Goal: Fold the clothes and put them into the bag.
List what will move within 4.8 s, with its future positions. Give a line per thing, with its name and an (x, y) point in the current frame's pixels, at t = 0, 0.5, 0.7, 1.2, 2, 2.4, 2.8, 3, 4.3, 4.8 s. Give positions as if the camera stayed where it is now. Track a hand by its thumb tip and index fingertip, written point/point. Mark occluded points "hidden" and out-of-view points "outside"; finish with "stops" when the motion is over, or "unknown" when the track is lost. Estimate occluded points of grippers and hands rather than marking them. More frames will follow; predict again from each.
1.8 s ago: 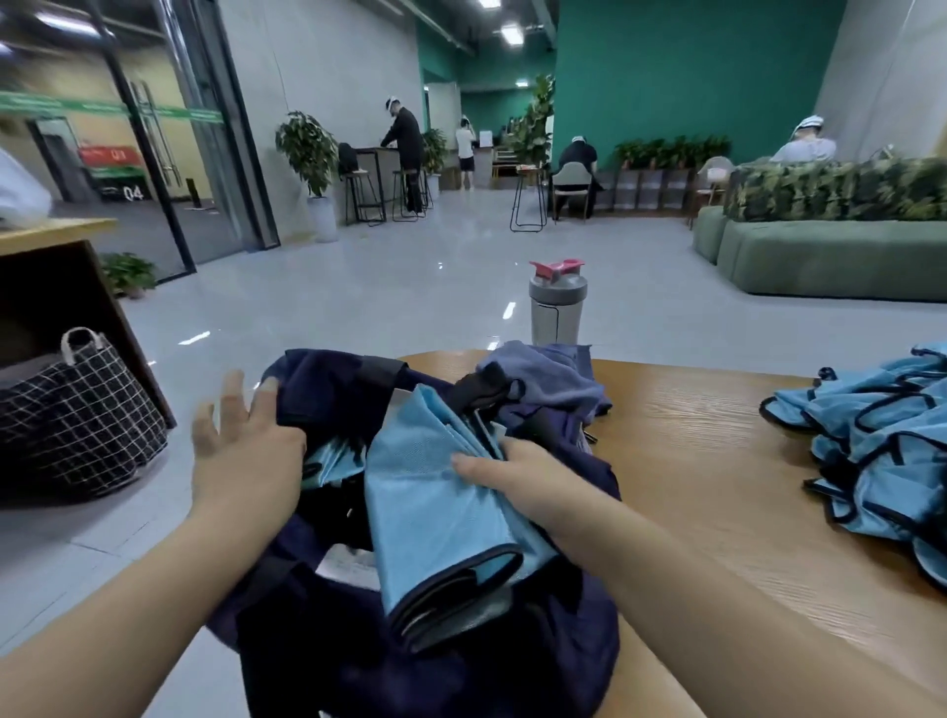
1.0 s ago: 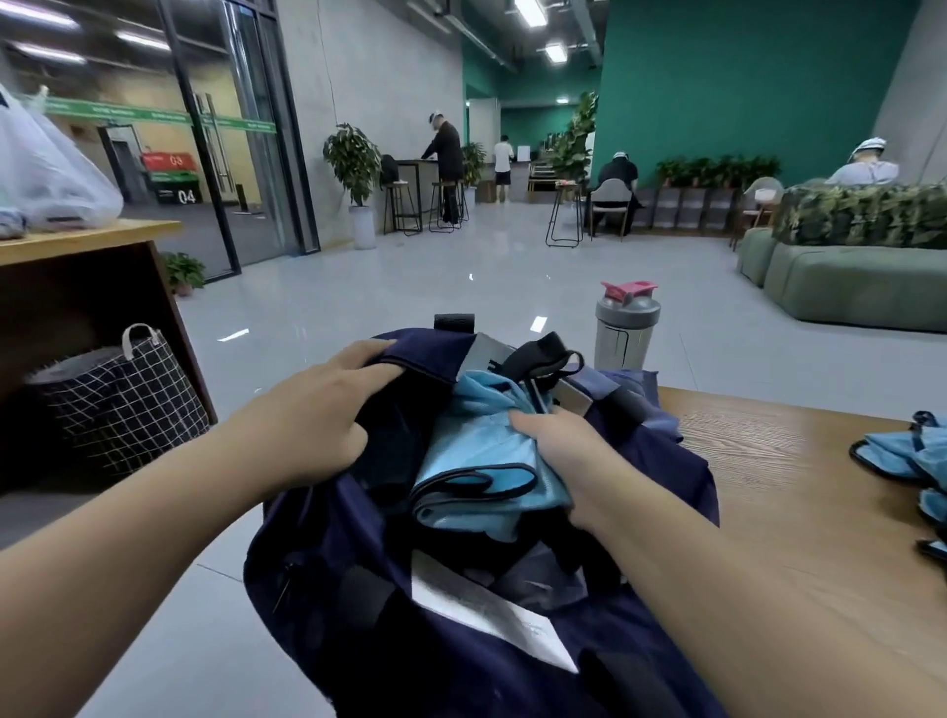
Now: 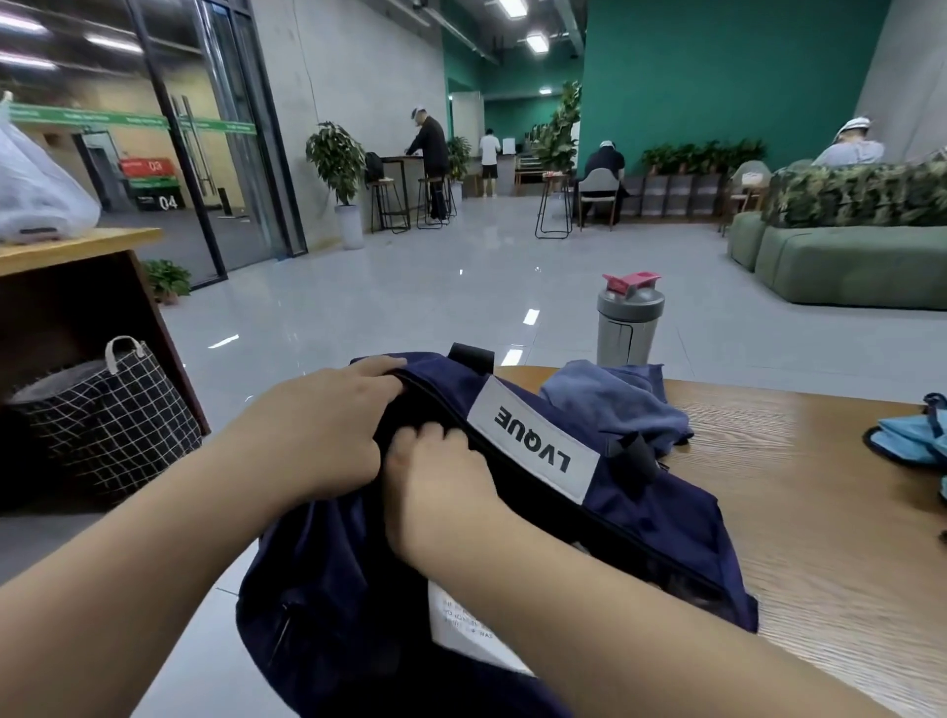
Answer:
navy duffel bag: (488, 540) (491, 545) (494, 545) (493, 551) (616, 610) stops
left hand: (366, 428)/(410, 398) (382, 416)/(399, 395) (372, 414)/(416, 392) (392, 424)/(423, 397) (849, 604)/(835, 563) (862, 655)/(840, 647) (863, 651)/(849, 646) (858, 650)/(846, 644) outside outside/(905, 670)
right hand: (391, 473)/(401, 443) (394, 540)/(387, 498) (382, 478)/(379, 454) (386, 505)/(389, 478) outside outside outside outside outside/(921, 700) outside

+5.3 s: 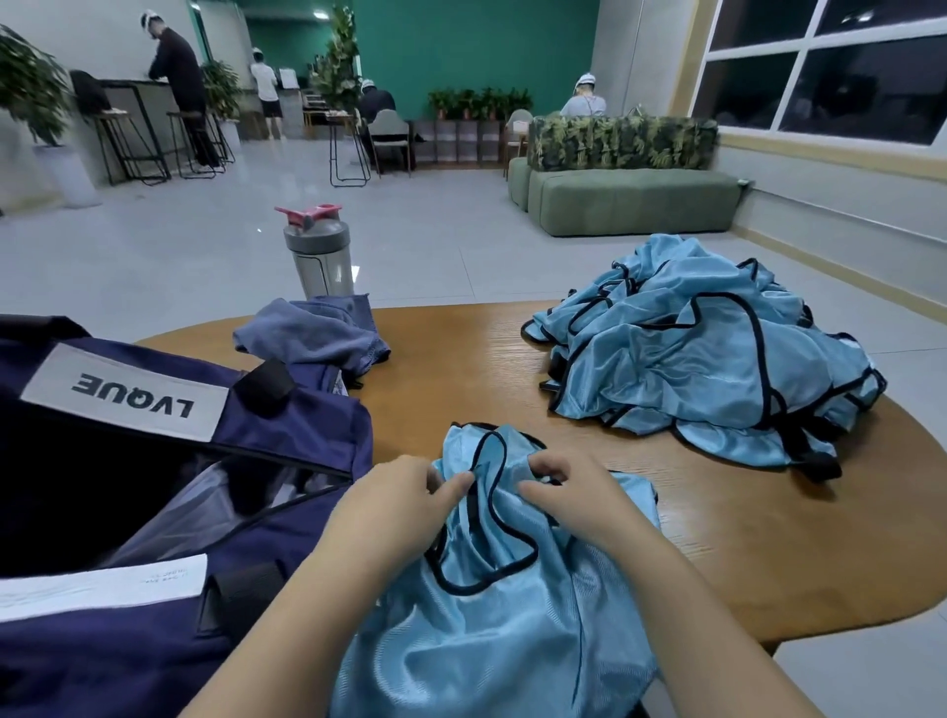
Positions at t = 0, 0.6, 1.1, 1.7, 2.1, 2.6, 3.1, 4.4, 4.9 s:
light blue sports vest: (503, 585) (515, 584) (498, 580) (496, 593) (524, 568) (482, 585) (478, 600) (483, 581) (496, 562)
left hand: (475, 464)/(428, 509) (520, 525)/(519, 521) (424, 381)/(419, 358) (447, 401)/(435, 408) (485, 530)/(488, 475) (385, 323)/(384, 324) (475, 447)/(464, 407) (465, 425)/(474, 433) (415, 432)/(427, 420)
right hand: (517, 485)/(530, 500) (526, 394)/(523, 409) (516, 426)/(498, 384) (532, 384)/(519, 382) (563, 288)/(561, 298) (451, 483)/(462, 426) (453, 363)/(433, 376) (483, 383)/(459, 394) (508, 372)/(503, 348)

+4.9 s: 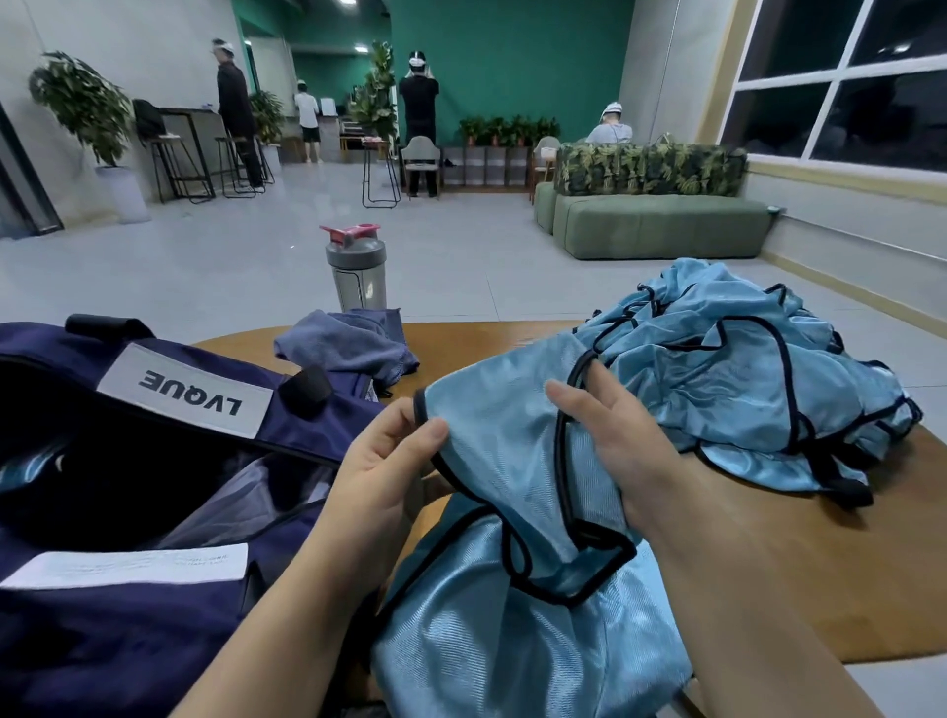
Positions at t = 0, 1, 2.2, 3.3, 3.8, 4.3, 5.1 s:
light blue sports vest: (525, 555) (507, 560) (501, 589) (511, 616) (521, 589) (522, 601) (518, 596)
left hand: (454, 431)/(464, 420) (481, 453)/(438, 355) (450, 429)/(451, 426) (538, 476)/(532, 487) (477, 430)/(470, 452) (525, 447)/(514, 455) (516, 438)/(473, 469)
right hand: (539, 381)/(534, 359) (533, 421)/(536, 359) (517, 422)/(524, 418) (559, 355)/(574, 415) (566, 427)/(557, 431) (518, 432)/(518, 421) (546, 447)/(512, 446)

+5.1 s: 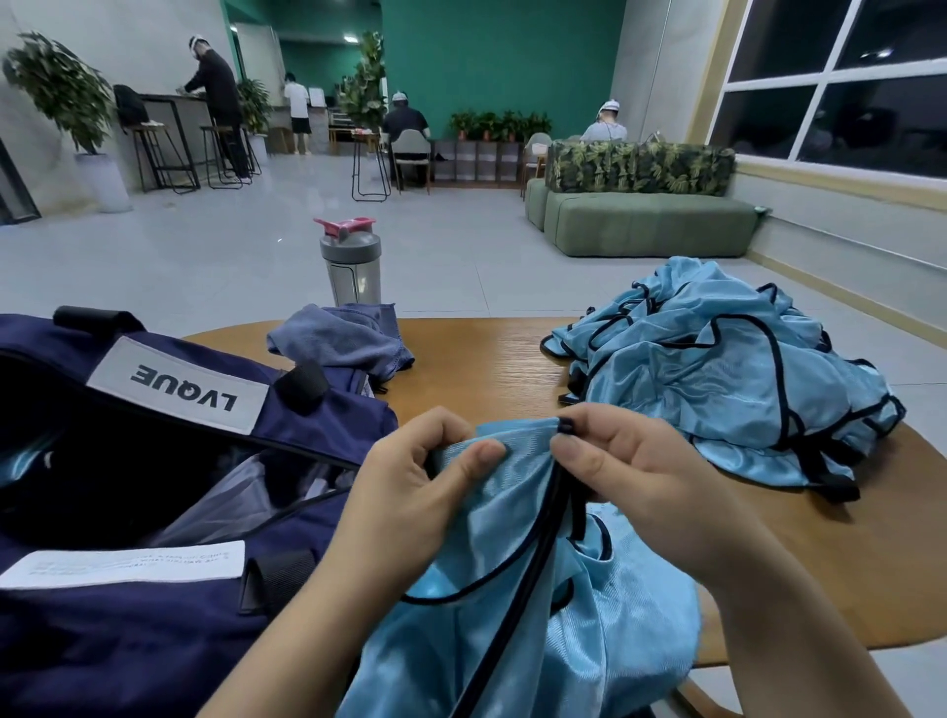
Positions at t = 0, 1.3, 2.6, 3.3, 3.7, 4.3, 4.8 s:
light blue sports vest: (525, 592) (544, 585) (522, 204) (515, 203) outside outside (525, 389)
left hand: (523, 435)/(478, 466) (517, 462)/(475, 458) outside outside outside unknown
right hand: (552, 444)/(517, 443) (618, 406)/(569, 406) outside outside outside unknown

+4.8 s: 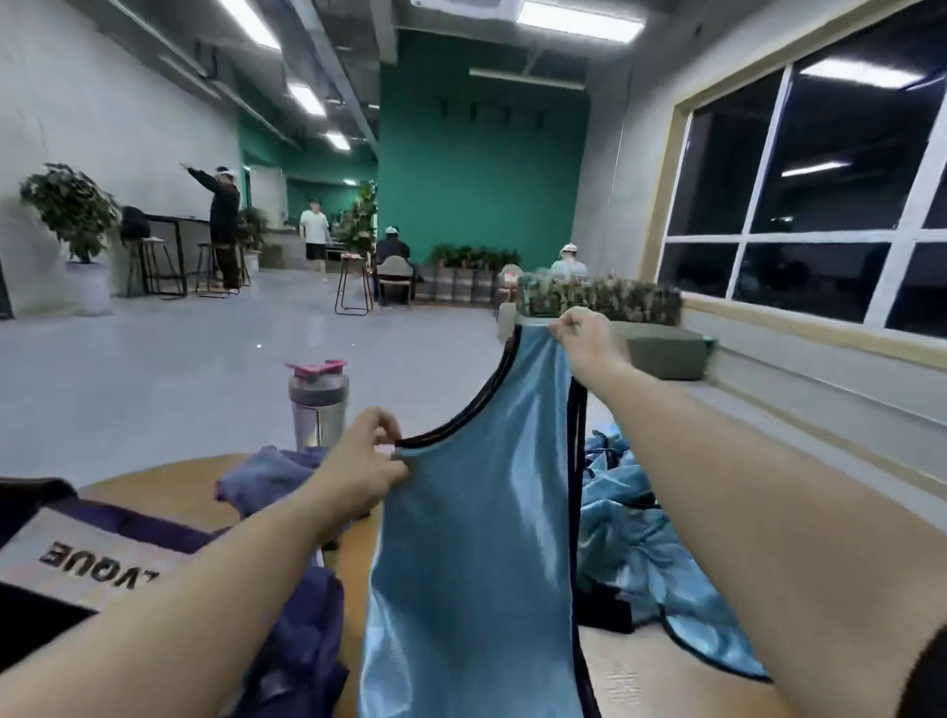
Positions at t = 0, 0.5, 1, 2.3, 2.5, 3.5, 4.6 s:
light blue sports vest: (481, 563) (469, 576) (465, 582) (450, 652) (453, 649) (465, 637) (474, 650)
left hand: (401, 469)/(398, 444) (383, 538)/(425, 526) (392, 536)/(420, 525) (420, 537)/(391, 549) (408, 564)/(389, 560) (416, 651)/(425, 603) (467, 570)/(494, 566)
right hand: (558, 322)/(559, 338) (494, 422)/(497, 433) (483, 442)/(480, 440) (508, 574)/(532, 569) (520, 579)/(535, 570) (531, 543)/(520, 526) (553, 536)/(534, 527)

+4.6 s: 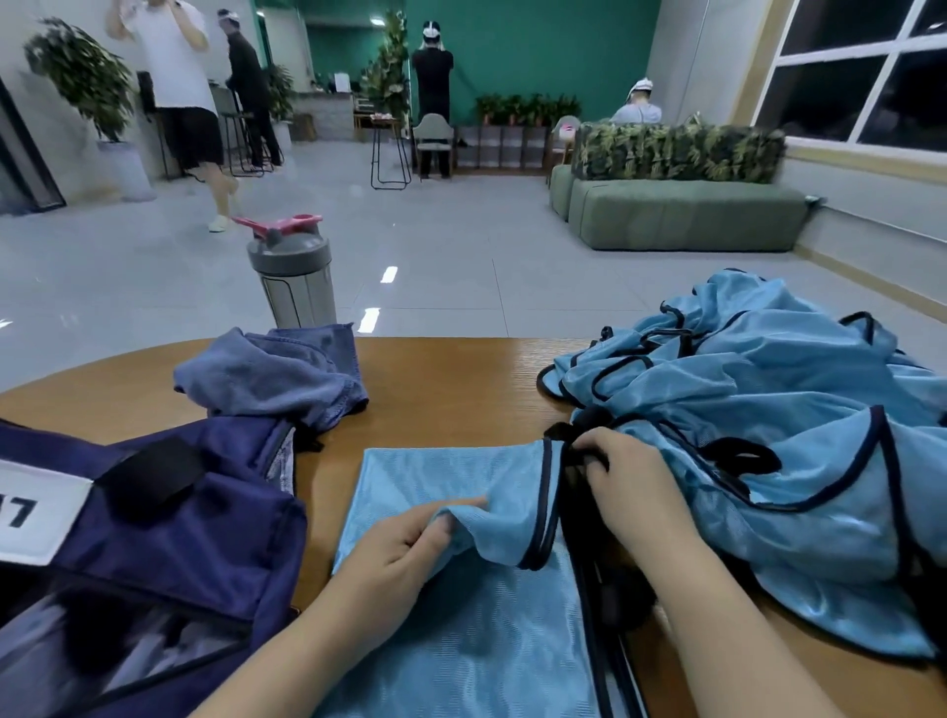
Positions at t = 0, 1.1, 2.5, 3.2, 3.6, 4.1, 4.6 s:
light blue sports vest: (481, 585) (467, 624) (457, 610) (469, 686) (476, 679) (456, 633) (441, 679)
left hand: (464, 503)/(502, 501) (451, 490)/(452, 448) (348, 421)/(352, 415) (423, 611)/(457, 594) outside (398, 717)/(382, 693) (357, 621)/(318, 652)
right hand: (595, 450)/(570, 436) (492, 478)/(488, 425) (554, 439)/(557, 424) outside outside (526, 672)/(535, 638) (509, 638)/(524, 632)

